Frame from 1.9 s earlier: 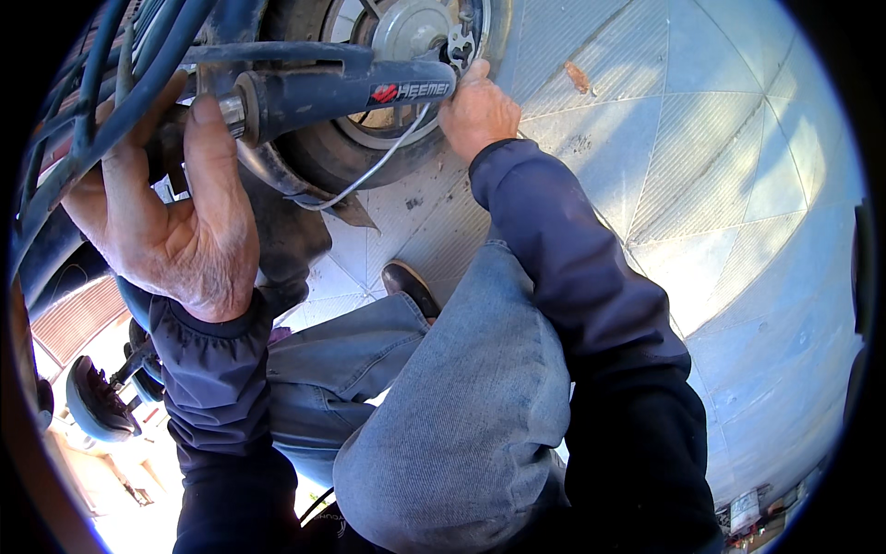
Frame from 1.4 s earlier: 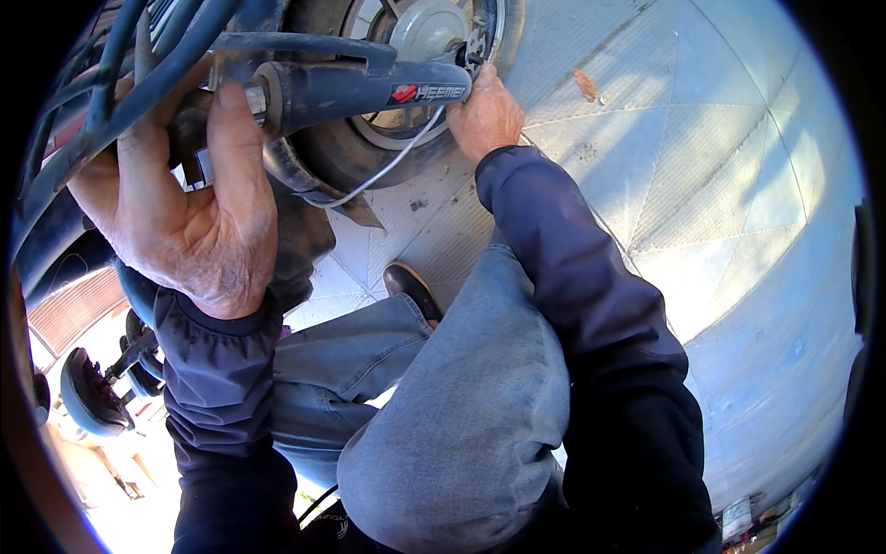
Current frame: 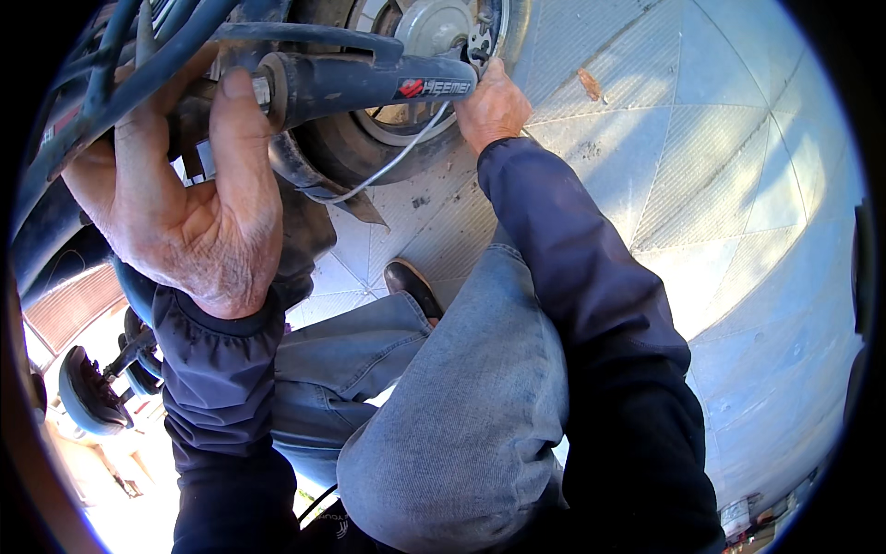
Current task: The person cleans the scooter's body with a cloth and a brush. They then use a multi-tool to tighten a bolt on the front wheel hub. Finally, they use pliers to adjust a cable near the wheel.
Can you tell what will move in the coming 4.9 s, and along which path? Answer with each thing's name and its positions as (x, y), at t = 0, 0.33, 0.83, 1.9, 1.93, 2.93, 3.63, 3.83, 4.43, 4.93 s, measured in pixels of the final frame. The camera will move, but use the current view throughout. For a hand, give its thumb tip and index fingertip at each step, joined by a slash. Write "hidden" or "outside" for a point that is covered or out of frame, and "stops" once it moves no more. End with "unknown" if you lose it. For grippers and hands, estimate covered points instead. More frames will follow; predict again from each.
silver multi-hole wrench: (480, 47) (484, 43) (494, 41) (495, 40) (494, 41) (498, 37) (497, 42) (495, 41) (478, 60) (515, 85)
left hand: (247, 86)/(200, 50) (252, 76)/(210, 42) (278, 70)/(243, 68) (292, 55)/(252, 50) (291, 58)/(250, 52) (281, 72)/(253, 68) (270, 62)/(250, 54) (278, 59)/(253, 39) (246, 68)/(221, 71) (248, 65)/(224, 70)
right hand: (464, 74)/(484, 78) (466, 71)/(485, 71) (471, 71)/(490, 70) (466, 68)/(485, 66) (465, 67)/(485, 65) (468, 64)/(483, 61) (470, 69)/(488, 64) (471, 76)/(487, 66) (460, 97)/(481, 76) (486, 111)/(496, 108)

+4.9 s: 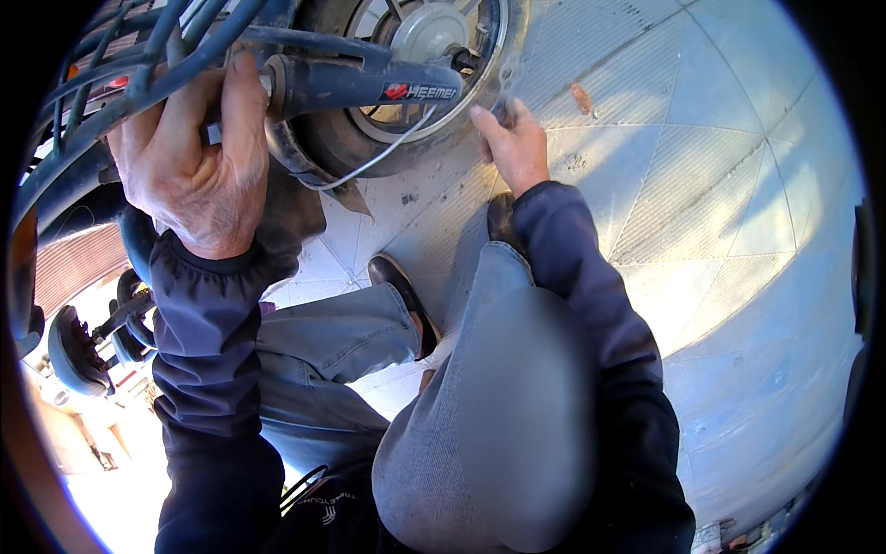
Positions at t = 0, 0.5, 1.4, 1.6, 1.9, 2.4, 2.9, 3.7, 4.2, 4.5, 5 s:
silver multi-hole wrench: (507, 94) (561, 174) (163, 362) (169, 348) (184, 298) (215, 250) (196, 246) stops
purple cloth with dark trim: (156, 298) (156, 298) (156, 298) (156, 298) (156, 298) (156, 298) (164, 339) (177, 302) (176, 297) (190, 296) (190, 296)
left hand: (254, 65)/(235, 67) (239, 240)/(215, 219) (193, 400)/(214, 378) (186, 373)/(198, 356) (194, 309)/(203, 297) (211, 245)/(220, 244) (187, 272)/(175, 261) (197, 275)/(193, 270) (173, 298)/(168, 295) (178, 290)/(187, 287) (183, 273)/(187, 273)
right hand: (475, 117)/(488, 115) (530, 184)/(539, 188) (194, 393)/(189, 372) (194, 371)/(182, 339) (202, 353)/(179, 299) (213, 354)/(207, 320) (217, 350)/(211, 316) (224, 352)/(220, 319) (229, 353)/(224, 320) (229, 362)/(222, 329) (236, 364)/(227, 330)

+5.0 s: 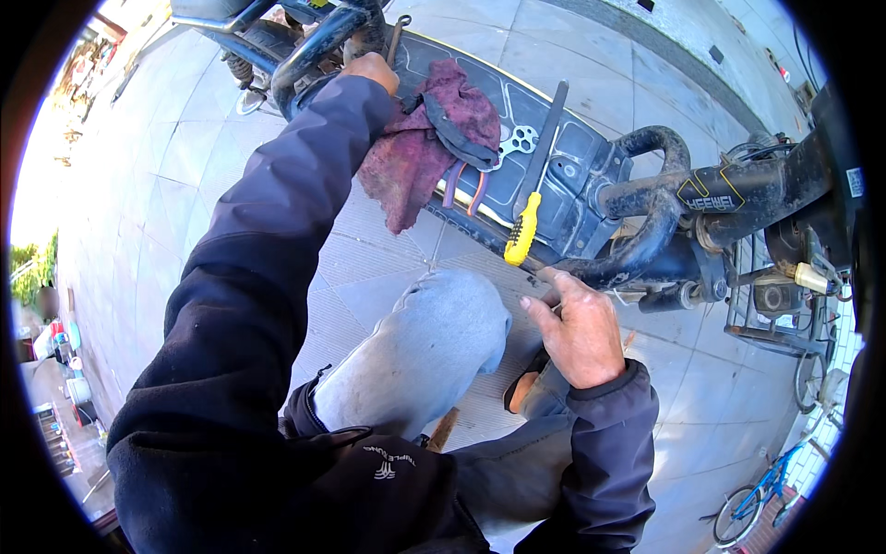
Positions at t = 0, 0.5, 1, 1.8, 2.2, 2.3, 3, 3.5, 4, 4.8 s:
long dark ring spanner: (395, 46) (406, 53) (423, 46) (497, 60) (659, 438) (672, 441) (621, 360) (625, 349) (612, 329) (625, 343)
left hand: (385, 75)/(373, 75) (397, 81)/(383, 76) (413, 76)/(394, 74) (425, 95)/(410, 102) (600, 359)/(626, 358) (636, 385)/(658, 386) (639, 211)/(632, 164) (647, 229)/(638, 174) (648, 232)/(638, 177) (651, 235)/(640, 182)
right hand: (528, 305)/(544, 276) (528, 309)/(544, 280) (526, 314)/(544, 288) (529, 334)/(565, 306) (636, 411)/(654, 397) (644, 416)/(640, 406) (609, 354)/(596, 352) (612, 345)/(596, 340) (605, 321)/(587, 313) (619, 340)/(609, 330)

